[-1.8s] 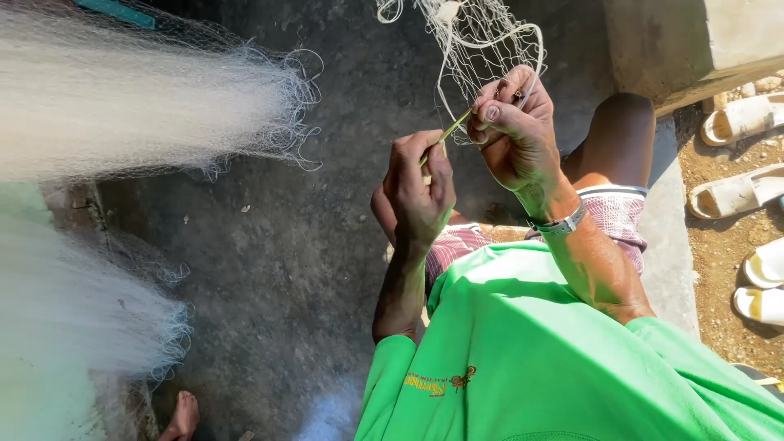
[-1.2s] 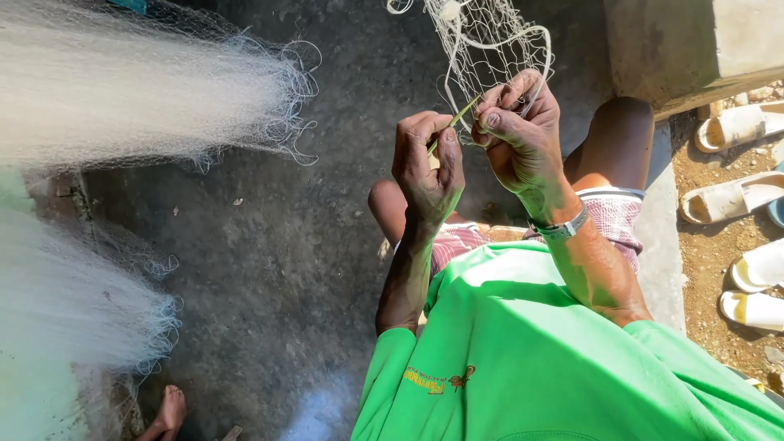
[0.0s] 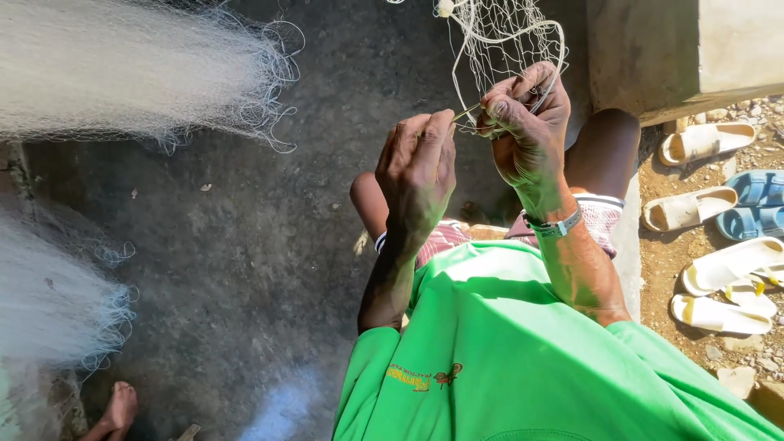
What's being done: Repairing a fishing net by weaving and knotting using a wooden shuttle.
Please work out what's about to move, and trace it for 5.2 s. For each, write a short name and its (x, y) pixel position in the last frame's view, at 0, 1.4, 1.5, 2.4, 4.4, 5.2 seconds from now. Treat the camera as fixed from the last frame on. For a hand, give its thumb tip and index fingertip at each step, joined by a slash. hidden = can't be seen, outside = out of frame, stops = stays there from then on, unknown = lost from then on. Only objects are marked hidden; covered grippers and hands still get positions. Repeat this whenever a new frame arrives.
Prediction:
wooden netting shuttle: (451, 121) (436, 162) (370, 204) (474, 79) outside (457, 94)
white fishing net with rope edge and floats: (505, 44) (512, 42) (506, 43) (558, 4) (526, 19) (494, 32)
left hand: (449, 122)/(449, 113) (410, 204)/(428, 183) (372, 189)/(374, 177) (534, 50)/(507, 31) (475, 10)/outside (448, 100)/(457, 78)
right hand: (492, 98)/(521, 92) (492, 105)/(522, 96) (484, 106)/(514, 104) (524, 84)/(555, 77) (511, 75)/(540, 68) (493, 93)/(518, 76)

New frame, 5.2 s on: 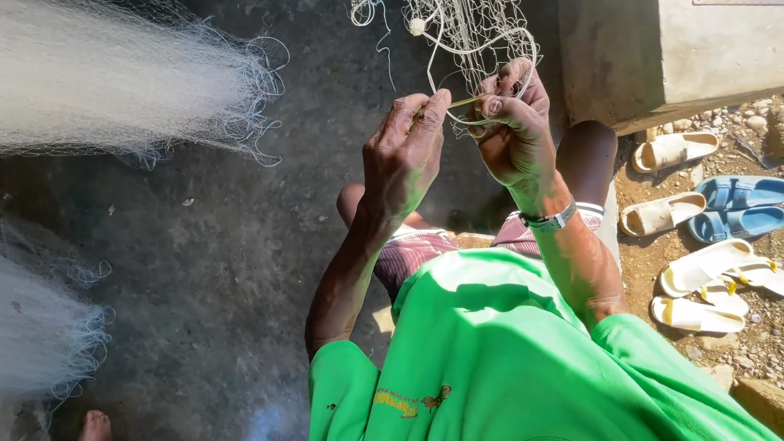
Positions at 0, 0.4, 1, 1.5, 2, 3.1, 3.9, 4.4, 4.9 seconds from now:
wooden netting shuttle: (446, 108) (490, 168) (453, 245) (422, 230) (413, 178) (436, 136) (453, 135) (481, 104) (511, 166)
white fishing net with rope edge and floats: (480, 49) (480, 47) (460, 61) (510, 32) (530, 45) (513, 60) (536, 48) (517, 51) (510, 49)
left hand: (438, 113)/(446, 93) (480, 160)/(493, 162) (450, 248)/(463, 245) (420, 243)/(425, 233) (409, 185)/(416, 176) (462, 125)/(464, 130) (478, 138)/(459, 112) (475, 104)/(465, 105) (518, 152)/(520, 168)
right hand: (481, 107)/(504, 91) (463, 99)/(492, 83) (456, 113)/(469, 86) (517, 72)/(517, 69) (549, 81)/(543, 81) (527, 94)/(524, 97) (549, 89)/(545, 96) (538, 98)/(530, 101) (528, 96)/(525, 100)

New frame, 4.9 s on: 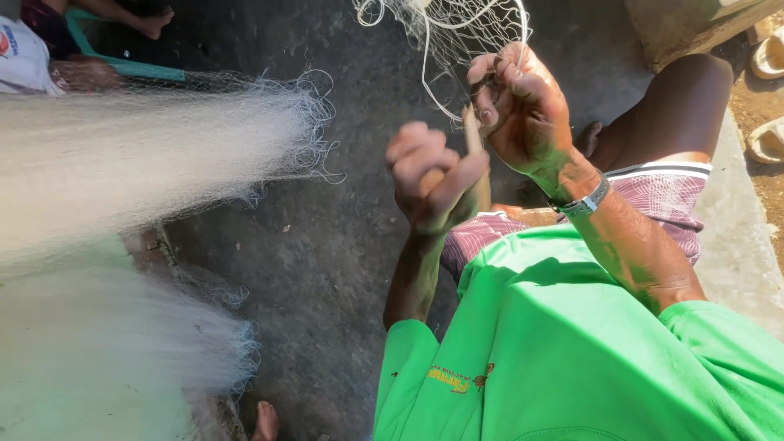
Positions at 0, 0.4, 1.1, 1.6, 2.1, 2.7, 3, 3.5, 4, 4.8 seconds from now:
wooden netting shuttle: (477, 159) (324, 250) (255, 224) (256, 194) (240, 158) (262, 143) (270, 142) (274, 155) (261, 170) (213, 162)
white fishing net with rope edge and floats: (473, 32) (487, 24) (479, 20) (477, 21) (481, 11) outside outside outside (489, 0) (478, 11)
left hand: (486, 142)/(480, 162) (318, 263)/(322, 246) (261, 234)/(257, 217) (273, 206)/(259, 178) (227, 159)/(233, 154) (248, 144)/(257, 139) (257, 140)/(265, 136) (260, 153)/(271, 149) (250, 169)/(259, 165) (203, 167)/(216, 158)
right hand: (506, 71)/(507, 75) (490, 83)/(526, 70) (482, 90)/(518, 84) (482, 82)/(515, 76) (500, 69)/(521, 59) (521, 28)/(546, 20) (526, 22)/(549, 16) (530, 32)/(539, 24) (524, 40)/(528, 34) (516, 56)/(522, 59)

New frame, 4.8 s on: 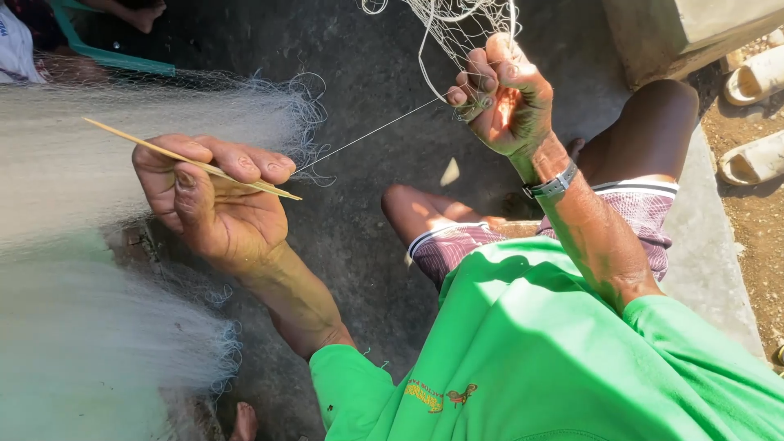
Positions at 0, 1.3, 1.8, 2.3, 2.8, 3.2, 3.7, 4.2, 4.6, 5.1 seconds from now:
wooden netting shuttle: (196, 163) (227, 259) (335, 83) (354, 106) (362, 116) (376, 116) (404, 132) (470, 308) (462, 268) (441, 266)
white fishing net with rope edge and floats: (463, 27) (429, 72) (440, 62) (451, 53) (427, 70) (427, 74) (428, 67) (446, 57) (464, 60) (468, 62)
left hand: (185, 168)/(199, 159) (234, 265)/(236, 250) (382, 84)/(395, 64) (339, 51)/(355, 49) (354, 102)/(370, 114) (365, 107)/(381, 119) (455, 159)/(431, 128) (474, 307)/(481, 295) (460, 274)/(466, 270) (430, 267)/(436, 264)
right hand: (498, 72)/(503, 75) (433, 130)/(435, 115) (440, 115)/(444, 110) (451, 104)/(457, 98) (444, 122)/(448, 121) (443, 127)/(447, 123) (435, 131)/(442, 127) (438, 121)/(453, 119) (448, 112)/(461, 115) (476, 119)/(471, 91)

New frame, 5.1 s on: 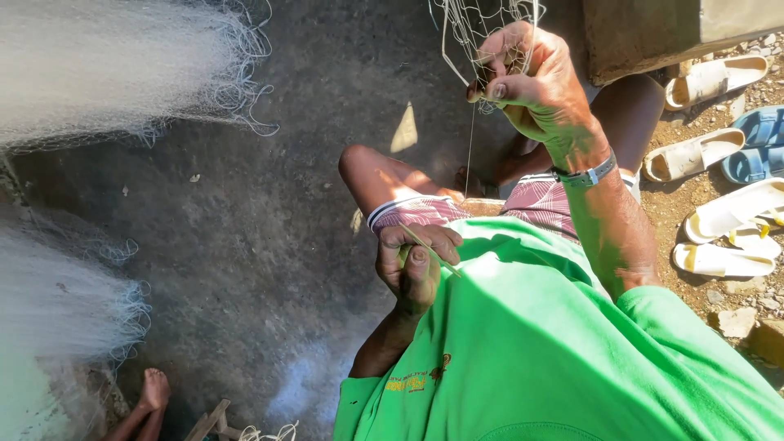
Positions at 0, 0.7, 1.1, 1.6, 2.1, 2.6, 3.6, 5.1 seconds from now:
wooden netting shuttle: (429, 249) (389, 289) (510, 206) (451, 114) (473, 99) (306, 264) outside hidden
white fishing net with rope edge and floats: (488, 20) (490, 3) (509, 7) (472, 28) (455, 22) (452, 15) (442, 8) outside
left hand: (418, 250)/(422, 246) (377, 300)/(387, 281) (511, 212)/(511, 202) (432, 119)/(440, 117) (487, 119)/(471, 95) (316, 272)/(319, 252) outside unknown
right hand: (485, 89)/(483, 56) (471, 66)/(484, 61) (508, 58)/(507, 70) (494, 69)/(482, 89) (470, 75)/(465, 78) (465, 85)/(453, 76) (443, 93)/(452, 97) outside

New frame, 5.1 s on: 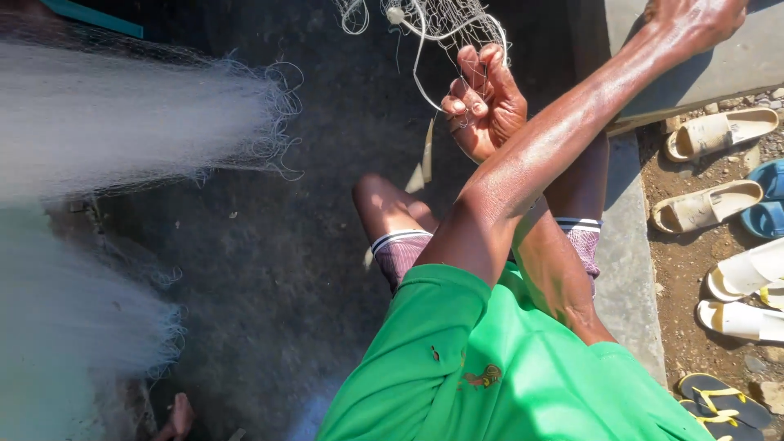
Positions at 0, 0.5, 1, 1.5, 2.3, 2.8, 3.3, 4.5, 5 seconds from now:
wooden netting shuttle: hidden hidden hidden hidden hidden hidden hidden (333, 188) (336, 126)
white fishing net with rope edge and floats: (453, 27) (459, 24) (459, 61) (428, 76) (398, 69) (418, 24) (385, 37) (404, 68) (362, 73)
thin flat metal blade: hidden (650, 119) (407, 135) (404, 116) (484, 138) (538, 153) outside (542, 74) (542, 74)
right hand: (495, 57)/(491, 57) (500, 65)/(493, 70) (469, 108)/(471, 105) (436, 132)/(439, 126) (424, 134)/(426, 133) (478, 108)/(469, 108) (486, 149)/(466, 144) (450, 121)/(438, 116) (419, 150)/(415, 156)

